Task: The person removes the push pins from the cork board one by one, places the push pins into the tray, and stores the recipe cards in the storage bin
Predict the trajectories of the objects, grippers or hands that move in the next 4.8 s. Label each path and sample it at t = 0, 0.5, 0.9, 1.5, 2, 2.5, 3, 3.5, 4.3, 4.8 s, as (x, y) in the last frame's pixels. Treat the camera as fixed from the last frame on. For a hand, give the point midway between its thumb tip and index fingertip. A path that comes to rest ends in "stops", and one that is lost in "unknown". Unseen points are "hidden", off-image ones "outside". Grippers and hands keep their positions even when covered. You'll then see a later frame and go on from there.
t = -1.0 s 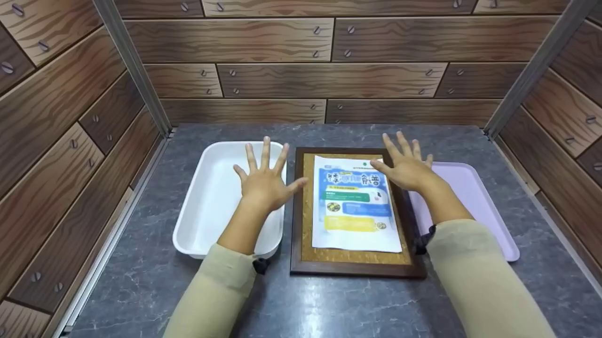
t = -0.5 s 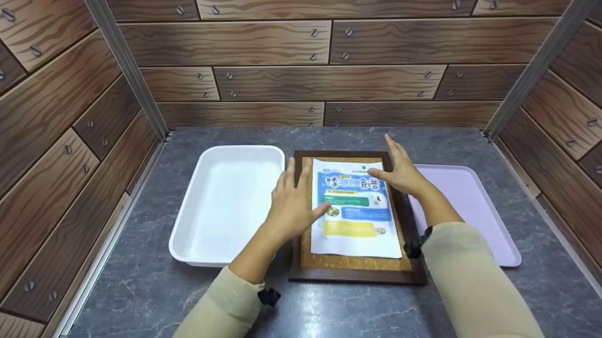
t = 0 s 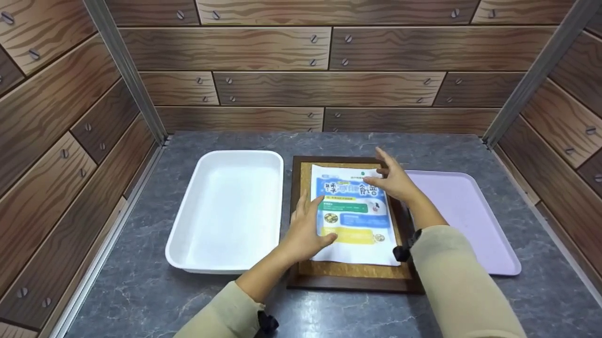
left hand: (338, 219) (327, 228) (327, 234) stops
right hand: (378, 168) (368, 175) stops

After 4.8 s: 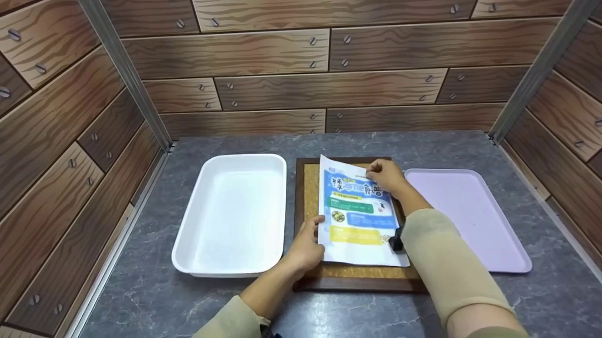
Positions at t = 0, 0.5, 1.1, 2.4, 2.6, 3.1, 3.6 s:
colorful printed recipe card: (360, 211) (354, 206) (321, 207) (261, 207) (248, 208) (245, 214) (241, 217)
green push pin: hidden (379, 164) (397, 168) hidden hidden hidden hidden
left hand: (329, 236) (325, 229) (296, 226) (233, 233) (221, 234) (217, 234) (214, 234)
right hand: (374, 177) (385, 170) (401, 174) (437, 190) (439, 193) (441, 201) (439, 204)

